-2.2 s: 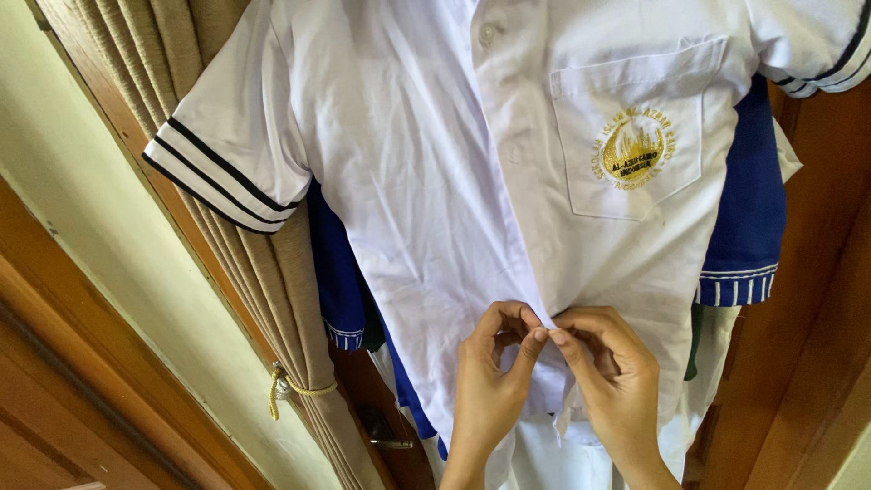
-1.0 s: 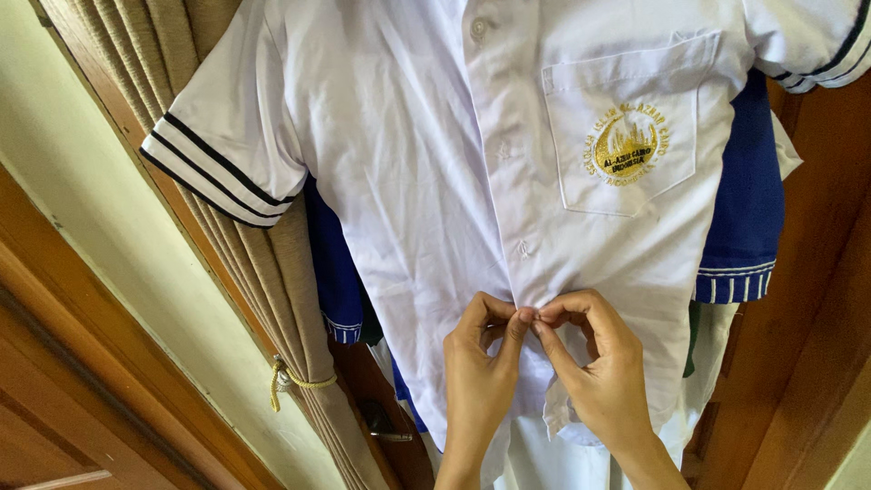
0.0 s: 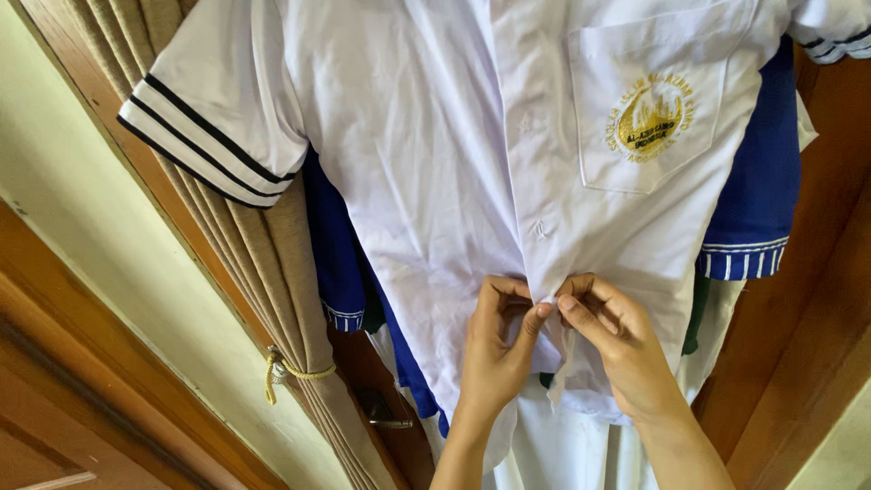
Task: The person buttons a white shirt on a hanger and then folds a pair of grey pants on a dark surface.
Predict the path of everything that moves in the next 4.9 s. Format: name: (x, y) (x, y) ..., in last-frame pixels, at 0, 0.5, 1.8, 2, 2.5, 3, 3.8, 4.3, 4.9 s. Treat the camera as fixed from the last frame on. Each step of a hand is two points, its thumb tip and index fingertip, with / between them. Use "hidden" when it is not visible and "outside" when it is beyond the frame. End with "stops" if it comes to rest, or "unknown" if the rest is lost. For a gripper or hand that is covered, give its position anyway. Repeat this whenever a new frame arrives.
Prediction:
white short-sleeved school shirt: (521, 157) (540, 142) (532, 161) (517, 161) (517, 162) (521, 163) (550, 133) (538, 142) (524, 158)
left hand: (545, 303)/(531, 298) (484, 320)/(479, 296) (630, 407)/(615, 380) (630, 418)/(634, 407) (633, 387)/(616, 357) (730, 410)/(681, 357) (622, 244)/(614, 225) (580, 294)/(576, 266) (581, 313)/(580, 287)
right hand: (567, 302)/(558, 303) (607, 292)/(633, 267) (697, 488)/outside outside (691, 488)/(701, 461) (762, 371)/(755, 330) outside outside outside/(823, 237)

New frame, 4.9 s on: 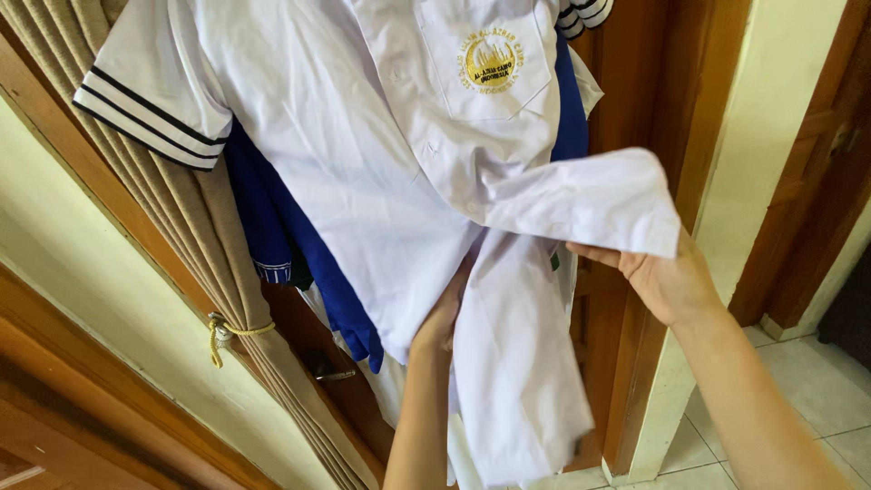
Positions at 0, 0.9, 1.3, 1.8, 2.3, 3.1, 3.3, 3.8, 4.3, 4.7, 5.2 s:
white short-sleeved school shirt: (408, 136) (394, 162) (390, 158) (400, 149) (407, 157) (366, 186) (366, 186) (366, 186) hidden hidden hidden
left hand: (468, 266)/(471, 245) (485, 316)/(472, 292) (448, 324)/(442, 314) (411, 318)/(378, 315) (421, 348)/(420, 350) (519, 375)/(533, 384) (580, 419)/(589, 430) outside outside outside unknown
right hand: (653, 203)/(611, 181) (544, 326)/(547, 309) (553, 327)/(572, 312) (523, 298)/(505, 307) (512, 318)/(530, 324) (612, 386)/(594, 380) (722, 489)/(697, 477) outside outside unknown

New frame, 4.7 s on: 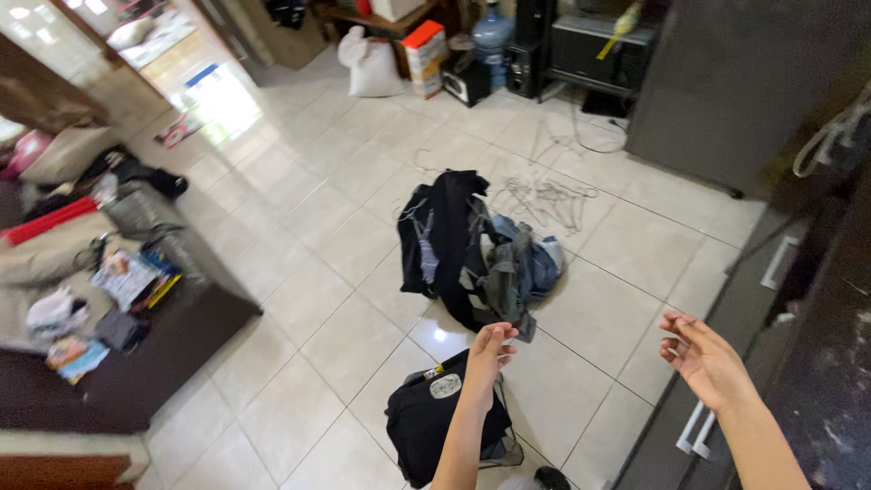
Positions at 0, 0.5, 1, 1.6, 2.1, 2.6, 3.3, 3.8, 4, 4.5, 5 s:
grey pants: (506, 279) (506, 279) (506, 279) (506, 279) (506, 279) (506, 279) (506, 279) (506, 279) (506, 279) (483, 259) (470, 227)
green wire hanger: hidden hidden hidden hidden hidden hidden (476, 239) (472, 256) (475, 261) (444, 249) (425, 194)
left hand: (496, 328)/(508, 329) (599, 261)/(609, 265) (559, 218)/(567, 223) (478, 176)/(483, 177) (468, 182)/(469, 184) (462, 220)/(465, 223) (487, 267)/(492, 269) (486, 281)/(490, 282) (485, 283)/(488, 284) (479, 274)/(484, 276) (466, 246)/(464, 249)
right hand: (680, 321)/(665, 318) (798, 289)/(774, 286) (697, 206)/(682, 209) (588, 129)/(579, 136) (516, 106)/(511, 116) (490, 136)/(487, 145) (498, 216)/(492, 219) (499, 264)/(492, 267) (501, 273)/(496, 274) (460, 258)/(456, 256) (431, 205)/(427, 202)

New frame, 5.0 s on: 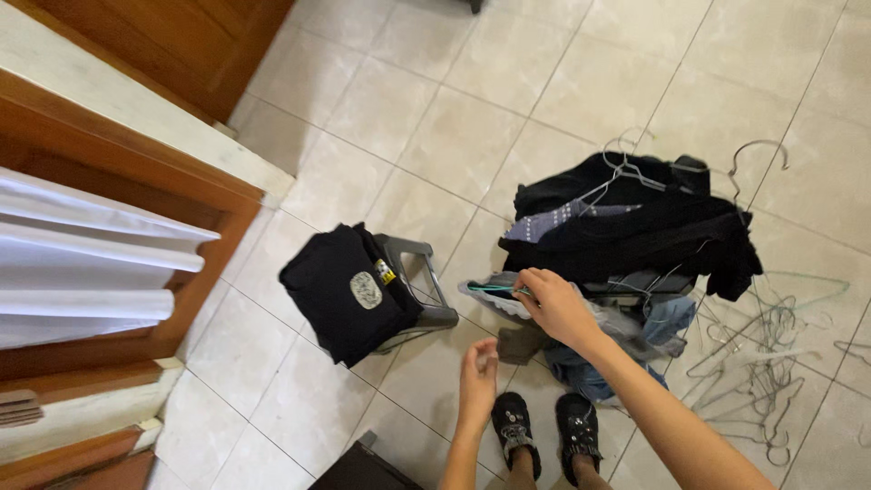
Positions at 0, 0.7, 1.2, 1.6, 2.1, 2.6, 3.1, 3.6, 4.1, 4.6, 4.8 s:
grey pants: (585, 320) (586, 323) (588, 340) (599, 347) (562, 335) (683, 374) (722, 360) (680, 330) (633, 372) (458, 434) (435, 452)
green wire hanger: (517, 290) (595, 417) outside outside outside outside outside outside hidden hidden hidden
left hand: (494, 352)/(494, 344) (533, 338)/(514, 311) (526, 338)/(477, 326) (488, 345)/(484, 323) (543, 353)/(556, 338) outside outside outside outside outside outside
right hand: (518, 296)/(523, 288) (625, 376)/(632, 361) (687, 485)/(701, 466) outside outside outside outside (850, 451)/(836, 391) outside outside outside

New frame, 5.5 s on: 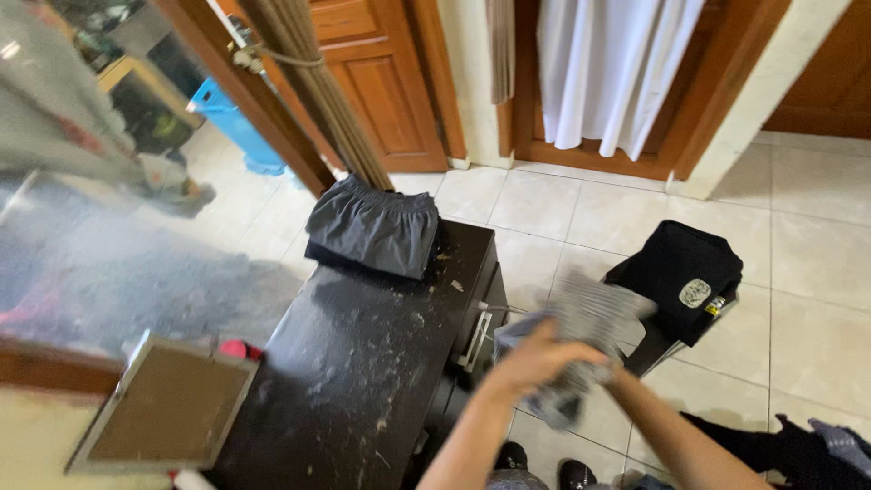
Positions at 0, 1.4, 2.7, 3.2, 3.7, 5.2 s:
grey pants: (578, 340) (586, 393) (419, 311) (431, 329) (420, 311) (382, 319)
left hand: (596, 357)/(587, 332) (565, 336)/(572, 328) (372, 261)/(386, 274) (359, 276)/(371, 270) (278, 314)/(293, 333) (279, 279)/(270, 261)
right hand: (551, 347)/(534, 333) (560, 335)/(546, 327) (408, 285)/(409, 284) (427, 278)/(429, 277) (509, 208)/(510, 210) (528, 241)/(527, 234)

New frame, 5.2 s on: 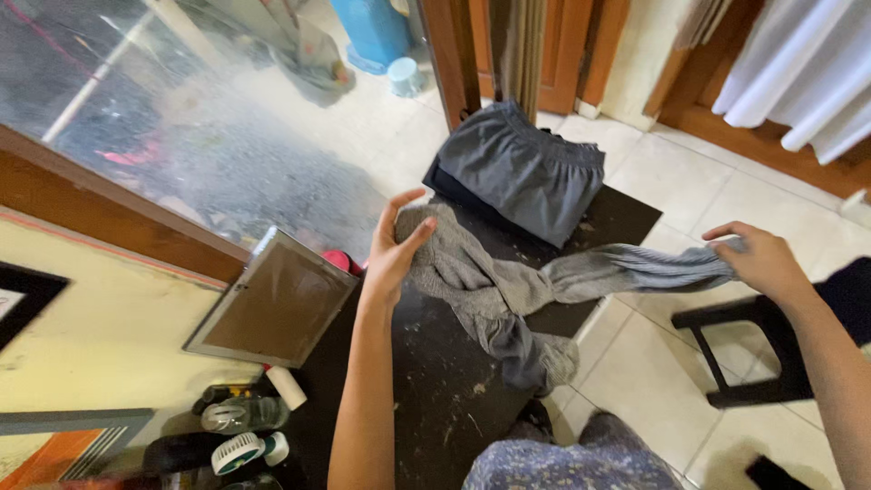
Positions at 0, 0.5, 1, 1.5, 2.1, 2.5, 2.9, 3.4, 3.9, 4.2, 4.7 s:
grey pants: (517, 293) (576, 278) (647, 289) (695, 307) (792, 344) (781, 352) outside (844, 369) (841, 390) outside (818, 359)
left hand: (436, 223)/(423, 195) (608, 225)/(602, 166) (549, 192)/(536, 177) (666, 318)/(667, 313) (585, 310)/(613, 300) (737, 290)/(695, 254) outside (794, 309)/(785, 322) outside outside (754, 278)/(746, 300)
right hand: (714, 247)/(712, 236) (582, 315)/(579, 265) (730, 274)/(705, 270) (762, 342)/(742, 333) outside (850, 338)/(834, 320) (802, 361)/(777, 342) (830, 347)/(803, 329) (823, 362)/(793, 344) (851, 372)/(817, 354) (802, 359)/(771, 341)

